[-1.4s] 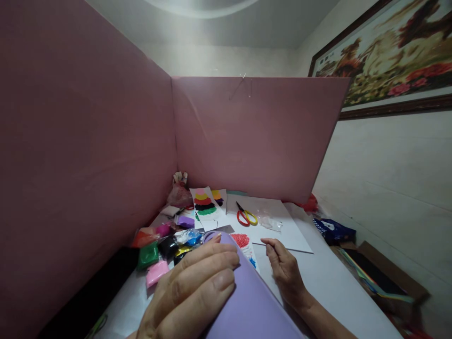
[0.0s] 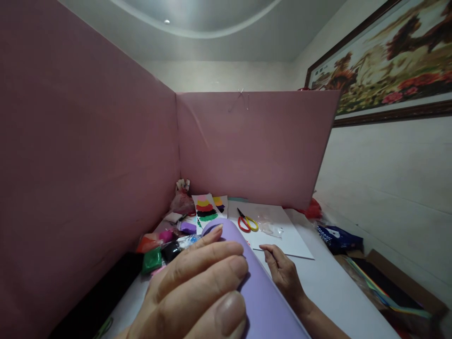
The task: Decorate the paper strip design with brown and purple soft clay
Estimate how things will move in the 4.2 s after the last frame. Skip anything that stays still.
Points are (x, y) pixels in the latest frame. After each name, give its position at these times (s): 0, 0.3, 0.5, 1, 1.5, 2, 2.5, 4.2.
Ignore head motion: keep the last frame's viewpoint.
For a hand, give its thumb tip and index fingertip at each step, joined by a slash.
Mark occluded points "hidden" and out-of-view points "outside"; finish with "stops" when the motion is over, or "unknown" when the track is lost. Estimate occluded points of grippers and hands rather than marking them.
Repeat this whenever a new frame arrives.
purple thermos bottle: hidden (253, 284) (225, 258) (191, 226) (163, 200) (161, 202) (160, 202) (159, 207)
purple thermos lid: hidden hidden hidden (214, 247) (214, 247) (214, 247) (214, 247) (157, 178)

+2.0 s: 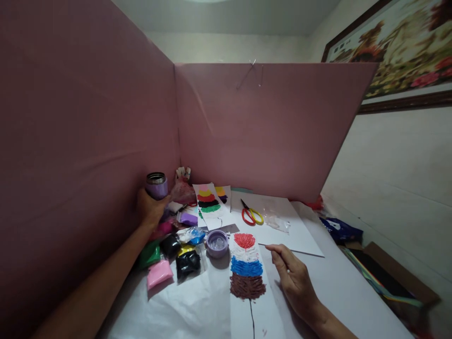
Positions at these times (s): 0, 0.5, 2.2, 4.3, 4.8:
purple thermos lid: (217, 243) (217, 243) (151, 164) (152, 172) (154, 174)
left hand: (172, 193)/(153, 189) (170, 191)/(151, 189) (163, 166)/(149, 151) (160, 174)/(164, 166) (167, 172)/(164, 171)

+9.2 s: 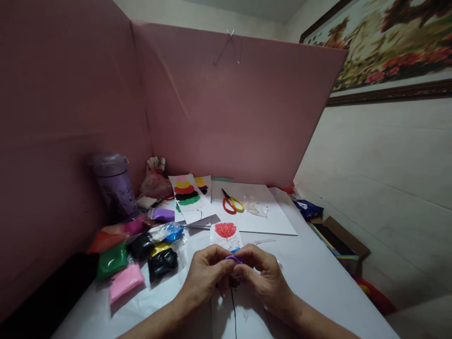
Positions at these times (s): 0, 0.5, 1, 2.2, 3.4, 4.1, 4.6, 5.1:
piece of purple clay: (232, 259) (238, 256) (235, 232) (234, 253) (235, 263) (234, 255) (234, 261) (234, 240)
left hand: (239, 258)/(234, 264) (236, 256)/(232, 258) (208, 230)/(207, 226) (236, 254)/(234, 240) (243, 262)/(232, 262) (232, 255)/(232, 246) (239, 261)/(237, 264) (220, 234)/(217, 240)
right hand: (236, 266)/(234, 264) (244, 258)/(249, 261) (265, 237)/(266, 235) (240, 275)/(238, 251) (236, 265)/(241, 267) (239, 267)/(237, 256) (237, 268)/(237, 266) (252, 237)/(256, 243)

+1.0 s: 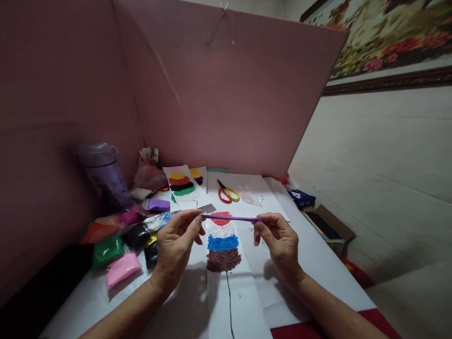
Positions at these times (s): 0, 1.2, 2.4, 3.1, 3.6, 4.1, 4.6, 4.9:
piece of purple clay: (229, 218) (228, 239) (229, 248) (228, 241) (228, 246) (228, 226) (230, 237) (228, 243)
left hand: (202, 218)/(202, 214) (230, 239)/(229, 227) (237, 246)/(226, 247) (226, 241)/(226, 233) (233, 246)/(231, 249) (214, 221)/(212, 227) (229, 237)/(226, 228) (232, 244)/(231, 245)
right hand: (258, 223)/(259, 221) (234, 259)/(232, 237) (230, 249)/(235, 252) (232, 251)/(231, 241) (231, 252)/(231, 250) (245, 223)/(250, 229) (233, 248)/(231, 233) (231, 252)/(229, 241)

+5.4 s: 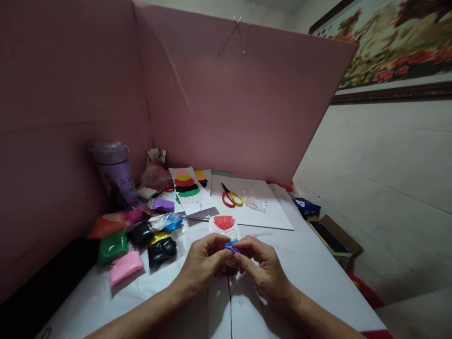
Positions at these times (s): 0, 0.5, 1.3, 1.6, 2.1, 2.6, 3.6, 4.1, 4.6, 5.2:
piece of purple clay: (232, 248) (215, 226) (233, 250) (232, 252) (230, 231) (230, 246) (230, 228) (233, 248) (232, 248) (233, 241)
left hand: (236, 251)/(233, 250) (215, 223)/(210, 228) (236, 247)/(232, 247) (238, 253)/(233, 253) (220, 227)/(215, 227) (234, 247)/(230, 241) (217, 225)/(215, 227) (237, 246)/(236, 244) (237, 251)/(234, 251) (228, 238)/(220, 242)
right hand: (235, 256)/(231, 252) (251, 229)/(255, 235) (234, 258)/(233, 248) (233, 254)/(235, 255) (246, 232)/(250, 235) (236, 257)/(236, 244) (248, 231)/(249, 230) (235, 259)/(231, 242) (234, 254)/(236, 251) (246, 242)/(252, 245)

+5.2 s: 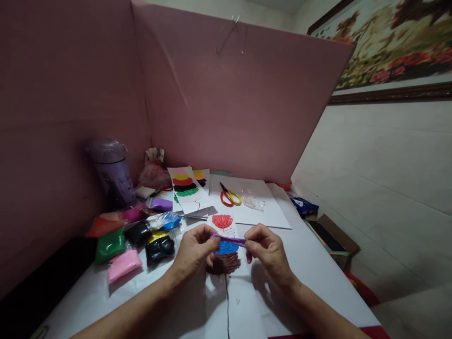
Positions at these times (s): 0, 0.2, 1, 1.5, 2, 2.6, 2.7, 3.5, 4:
piece of purple clay: (230, 239) (229, 232) (229, 248) (229, 249) (230, 237) (233, 243) (232, 247) (231, 241) (232, 233)
left hand: (225, 237)/(217, 240) (219, 229)/(215, 232) (237, 251)/(236, 253) (235, 250)/(231, 252) (221, 232)/(215, 238) (231, 242)/(227, 230) (234, 246)/(232, 234) (227, 238)/(222, 242) (225, 233)/(223, 231)
right hand: (244, 241)/(250, 244) (246, 233)/(251, 236) (232, 251)/(237, 250) (233, 254)/(232, 252) (243, 238)/(247, 242) (236, 250)/(237, 236) (234, 255)/(234, 240) (238, 241)/(241, 245) (238, 241)/(239, 233)

